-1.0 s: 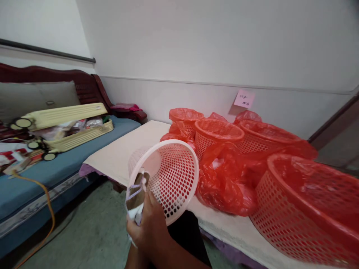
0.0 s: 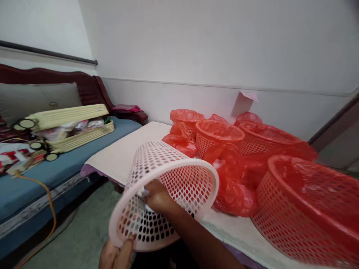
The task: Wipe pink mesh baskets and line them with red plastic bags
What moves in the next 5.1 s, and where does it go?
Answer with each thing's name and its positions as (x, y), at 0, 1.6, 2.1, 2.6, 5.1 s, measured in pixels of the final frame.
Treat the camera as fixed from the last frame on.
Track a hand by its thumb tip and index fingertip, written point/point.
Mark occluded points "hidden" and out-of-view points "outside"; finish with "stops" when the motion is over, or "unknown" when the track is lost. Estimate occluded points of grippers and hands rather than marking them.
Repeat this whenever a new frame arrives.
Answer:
pale pink mesh basket: (162, 192) (164, 184) (168, 191) (150, 176) hidden
brown and white striped cloth: (142, 194) (144, 220) (154, 189) (147, 211) (124, 218)
left hand: (131, 231)/(130, 225) (147, 222)/(142, 211) (134, 226)/(134, 213) (122, 204)/(120, 197) unknown
right hand: (148, 195)/(143, 189) (141, 216)/(136, 199) (155, 194)/(151, 187) (155, 220)/(153, 212) (126, 220)/(123, 203)

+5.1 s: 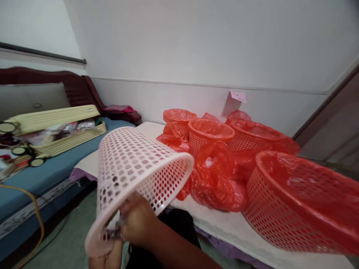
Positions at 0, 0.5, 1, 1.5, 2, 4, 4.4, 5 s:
pale pink mesh basket: hidden hidden hidden (146, 172) (150, 181) (168, 184) (176, 192) (155, 182)
brown and white striped cloth: (114, 223) (131, 216) (144, 210) (140, 209) (140, 212) (142, 205) (148, 204) (155, 202)

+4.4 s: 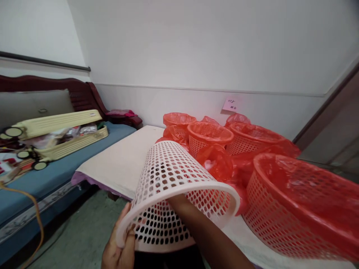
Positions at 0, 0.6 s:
pale pink mesh basket: (174, 194) (153, 184)
brown and white striped cloth: (146, 206) (154, 205)
left hand: (133, 225)/(129, 210) (117, 207)/(114, 193)
right hand: (163, 182)/(160, 174) (157, 218)/(156, 212)

